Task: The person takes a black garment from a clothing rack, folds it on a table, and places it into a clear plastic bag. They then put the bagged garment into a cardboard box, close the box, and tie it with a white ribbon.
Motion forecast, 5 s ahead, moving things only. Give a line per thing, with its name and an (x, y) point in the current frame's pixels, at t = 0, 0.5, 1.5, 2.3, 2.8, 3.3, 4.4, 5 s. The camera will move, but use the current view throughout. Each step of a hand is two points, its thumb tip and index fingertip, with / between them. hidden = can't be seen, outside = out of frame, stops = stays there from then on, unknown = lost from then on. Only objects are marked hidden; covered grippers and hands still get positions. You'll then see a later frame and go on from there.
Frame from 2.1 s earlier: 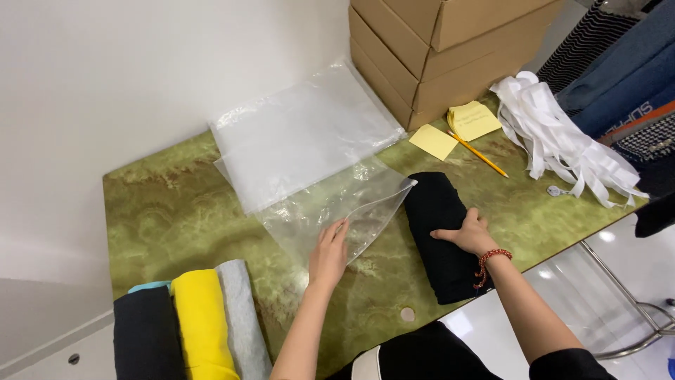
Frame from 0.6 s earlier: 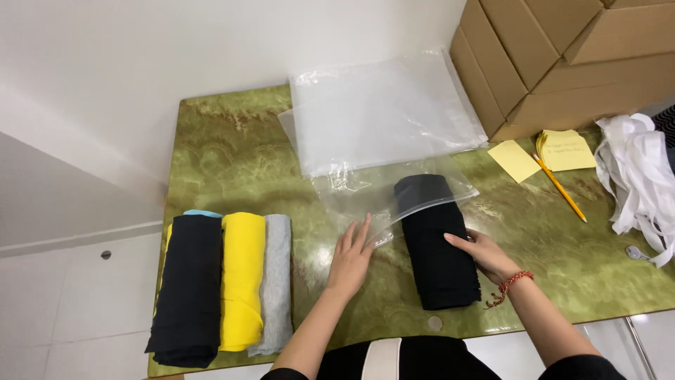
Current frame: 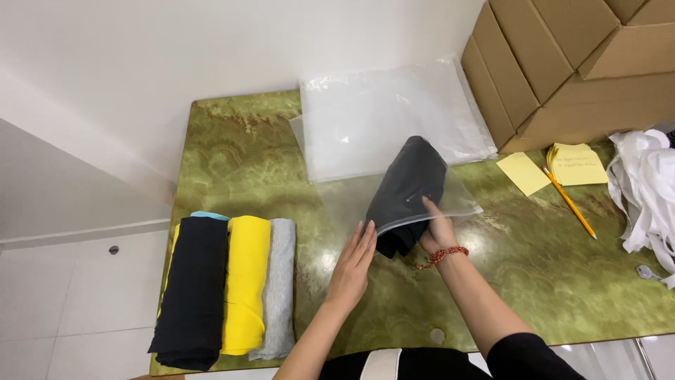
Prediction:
rolled black garment: (406, 195) (396, 199) (382, 115) (370, 134) (370, 134) (371, 134) (372, 144) (372, 144)
clear plastic zip bag: (382, 188) (388, 190) (408, 173) (400, 191) (389, 202) (388, 194) (392, 199) (388, 205)
left hand: (361, 256)/(377, 232) (353, 243)/(350, 244) (347, 254)/(346, 256) (348, 248)/(346, 251) (334, 261)/(321, 250) (372, 140)/(363, 119) (378, 242)/(370, 219) (403, 260)/(401, 244)
right hand: (420, 195)/(423, 203) (401, 206)/(398, 208) (377, 131)/(379, 137) (382, 238)/(382, 222) (429, 276)/(418, 272) (374, 135)/(376, 115) (377, 250)/(373, 227) (488, 255)/(487, 246)

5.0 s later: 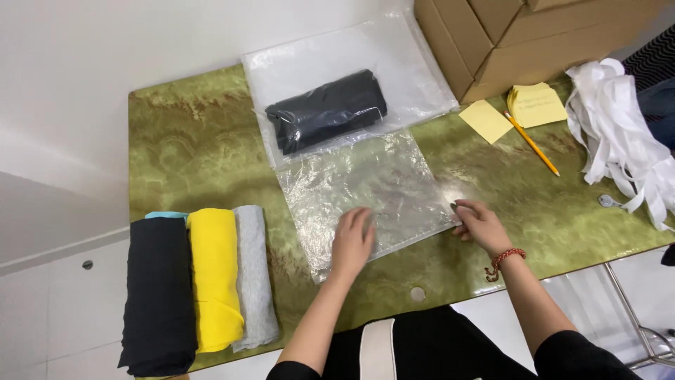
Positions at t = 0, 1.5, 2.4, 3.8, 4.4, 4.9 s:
clear plastic zip bag: (353, 174) (346, 169) (342, 173) (359, 153) (361, 172) (342, 152)
left hand: (373, 227)/(370, 211) (409, 174)/(405, 183) (421, 156)/(417, 168) (323, 220)/(319, 232) (298, 196)/(284, 198) (271, 154)/(273, 158)
right hand: (457, 208)/(456, 199) (411, 171)/(411, 177) (424, 151)/(425, 167) (483, 118)/(476, 131) (424, 138)/(427, 138) (411, 110)/(407, 120)

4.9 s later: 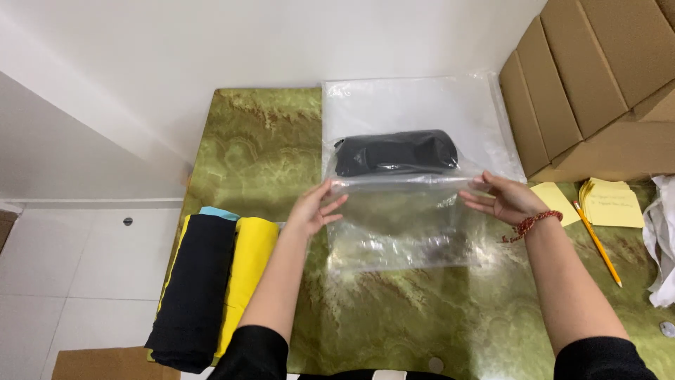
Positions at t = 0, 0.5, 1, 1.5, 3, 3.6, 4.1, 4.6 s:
rolled black garment: (397, 153) (403, 190) (403, 236) (414, 263) (418, 271) stops
clear plastic zip bag: (403, 195) (409, 210) (404, 255) (417, 282) (419, 294) stops
left hand: (332, 176)/(331, 178) (331, 227)/(335, 223) (340, 279)/(336, 288) (326, 249)/(333, 256) (496, 187)/(501, 149) unknown
right hand: (481, 170)/(473, 179) (495, 230)/(489, 232) (479, 283)/(484, 290) (474, 257)/(495, 247) (630, 198)/outside unknown

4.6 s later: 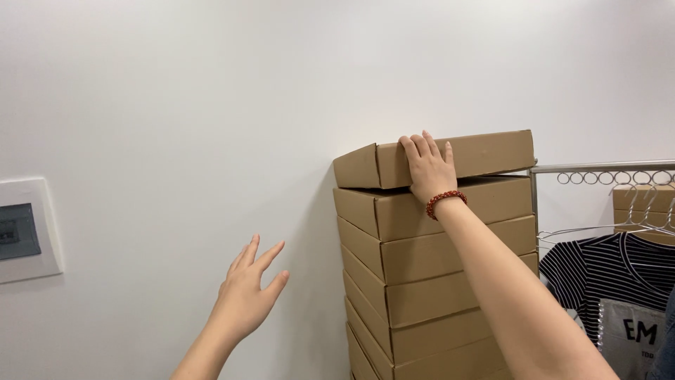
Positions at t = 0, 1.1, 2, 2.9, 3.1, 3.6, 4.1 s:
brown cardboard box: (432, 159) (197, 319) outside outside outside outside outside
left hand: (285, 272)/(282, 243) outside outside outside outside outside outside
right hand: (423, 178)/(403, 141) (249, 342)/(204, 314) outside outside outside outside outside

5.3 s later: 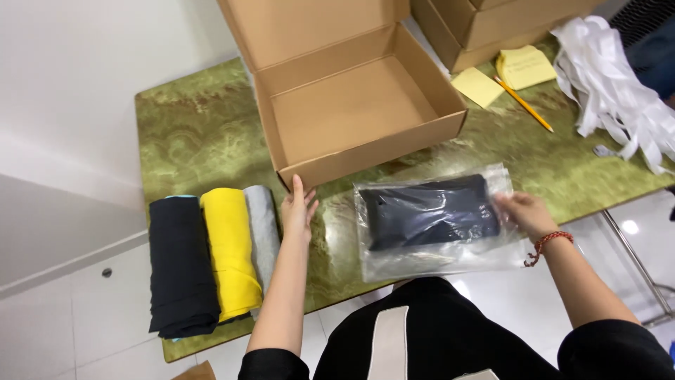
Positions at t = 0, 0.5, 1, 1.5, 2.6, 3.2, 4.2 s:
rolled black garment: (428, 213) (441, 217) (440, 220) (439, 178) (345, 108) (351, 111) (351, 111)
clear plastic zip bag: (438, 224) (445, 229) (442, 232) (440, 185) (347, 106) (352, 109) (352, 109)
left hand: (296, 176)/(302, 185) (377, 207)/(359, 203) (397, 214)/(377, 214) (399, 188)/(369, 163) (341, 132)/(310, 109) (324, 137)/(305, 121) (292, 169)/(284, 159)
right hand: (493, 198)/(494, 201) (510, 200)/(508, 214) (506, 200)/(498, 203) (516, 147)/(505, 148) (374, 96)/(374, 73) outside (407, 7)/outside

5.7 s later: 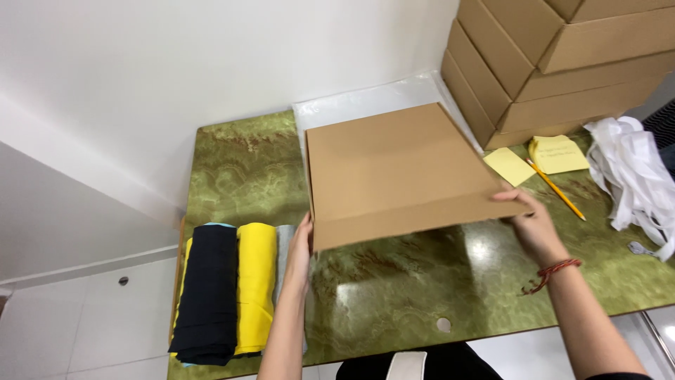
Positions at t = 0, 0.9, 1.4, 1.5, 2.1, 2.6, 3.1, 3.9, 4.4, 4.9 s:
brown cardboard box: (401, 177) (396, 106) (395, 104) (398, 106) (399, 155) (391, 182) (385, 181) stops
white ribbon: hidden hidden hidden hidden hidden hidden hidden (660, 170) (561, 199) (388, 199)
left hand: (313, 219)/(311, 207) (276, 117)/(287, 126) (273, 107)/(287, 111) (278, 103)/(287, 101) (293, 149)/(294, 151) (372, 215)/(362, 201) (504, 213)/(505, 207) (626, 217)/(602, 198) (531, 189)/(535, 187) (320, 168)/(336, 156)
right hand: (506, 220)/(494, 195) (510, 72)/(498, 46) (506, 57)/(501, 47) (512, 56)/(497, 54) (505, 133)/(498, 129) (488, 217)/(486, 213) (661, 186)/(650, 178) (634, 180)/(621, 171) (554, 194)/(540, 156) (458, 232)/(455, 225)

